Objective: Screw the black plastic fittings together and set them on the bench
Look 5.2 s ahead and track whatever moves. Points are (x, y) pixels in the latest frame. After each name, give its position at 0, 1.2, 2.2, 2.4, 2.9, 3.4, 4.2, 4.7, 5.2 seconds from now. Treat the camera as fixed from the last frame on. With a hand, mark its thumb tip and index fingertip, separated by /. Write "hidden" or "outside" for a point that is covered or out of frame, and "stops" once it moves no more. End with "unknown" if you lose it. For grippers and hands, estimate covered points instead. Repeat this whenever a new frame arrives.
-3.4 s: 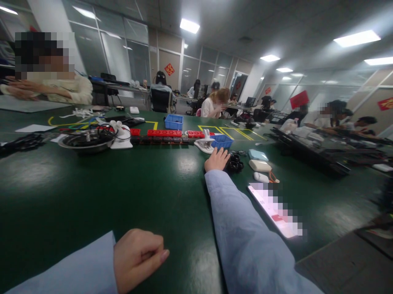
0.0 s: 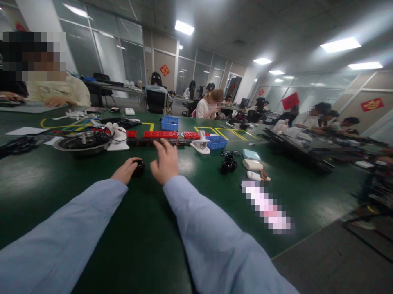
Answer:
black plastic fitting: (228, 160) hidden (156, 167) stops
black plastic fitting: (226, 167) (226, 167) (226, 167) (226, 167) (226, 167) (226, 167) (226, 167) (221, 166) (216, 164)
left hand: (136, 163)/(140, 160) (138, 161)/(143, 160) (140, 162)/(144, 159) (140, 162)/(144, 159) (140, 161)/(140, 155) (140, 160)/(132, 150) (161, 173)/(156, 150) stops

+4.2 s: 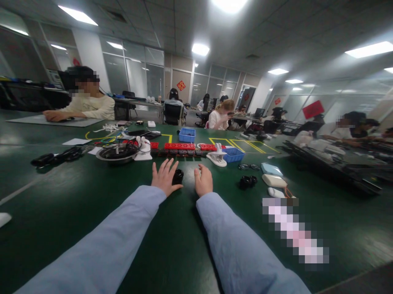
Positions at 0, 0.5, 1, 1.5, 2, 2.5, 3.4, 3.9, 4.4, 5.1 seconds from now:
black plastic fitting: (244, 182) (239, 180) (234, 178) (191, 191) (161, 189) (165, 187) stops
left hand: (180, 184)/(177, 162) (181, 181)/(177, 162) (181, 184)/(179, 164) (174, 177)/(172, 162) (148, 178)/(151, 167) (161, 195)/(162, 177) (162, 193)/(162, 185) (161, 192)/(161, 184) (161, 190)/(163, 184) (161, 187)/(160, 175)
right hand: (195, 170)/(198, 165) (240, 180)/(244, 171) (231, 179)/(234, 174) (191, 194)/(191, 189) (162, 193)/(159, 189) (192, 177)/(192, 172) (248, 179)/(255, 173) (247, 177)/(253, 173) stops

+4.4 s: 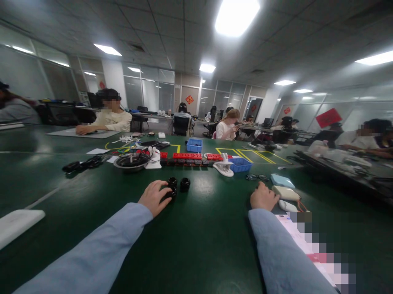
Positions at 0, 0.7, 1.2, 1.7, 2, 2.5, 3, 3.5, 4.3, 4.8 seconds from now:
left hand: (169, 197)/(171, 191) (170, 195)/(169, 182) stops
right hand: (257, 189)/(260, 184) (258, 188)/(258, 184) (253, 188)/(257, 186) (252, 187)/(256, 185) (250, 188)/(254, 186) (209, 198)/(205, 196) (184, 198)/(188, 185) (185, 198)/(189, 192) (184, 202)/(189, 189) (184, 204)/(189, 187)

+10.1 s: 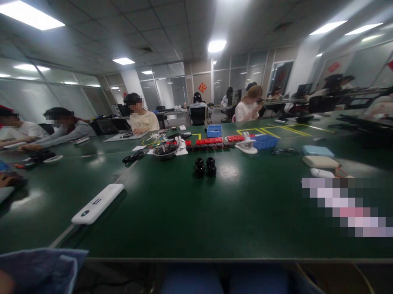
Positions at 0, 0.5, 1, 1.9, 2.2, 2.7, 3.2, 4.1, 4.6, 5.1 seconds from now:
black plastic fitting: (200, 171) (200, 171) (200, 171) (199, 175) (199, 170) (199, 164) stops

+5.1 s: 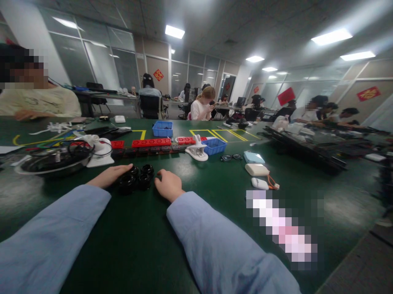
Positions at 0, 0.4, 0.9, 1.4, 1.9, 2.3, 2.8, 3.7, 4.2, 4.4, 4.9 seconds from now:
black plastic fitting: (131, 173) (131, 173) (126, 175) (102, 207) (44, 283) outside outside (130, 240) (136, 242) (142, 251) (134, 255)
right hand: (154, 178)/(158, 175) (155, 179)/(158, 177) (155, 179)/(158, 178) (156, 180)/(159, 177) (155, 187)/(157, 183) (156, 216)/(155, 216) outside/(132, 274) (128, 274)/(115, 262) (141, 240)/(153, 244) (148, 227)/(146, 224) (133, 262)/(134, 244)

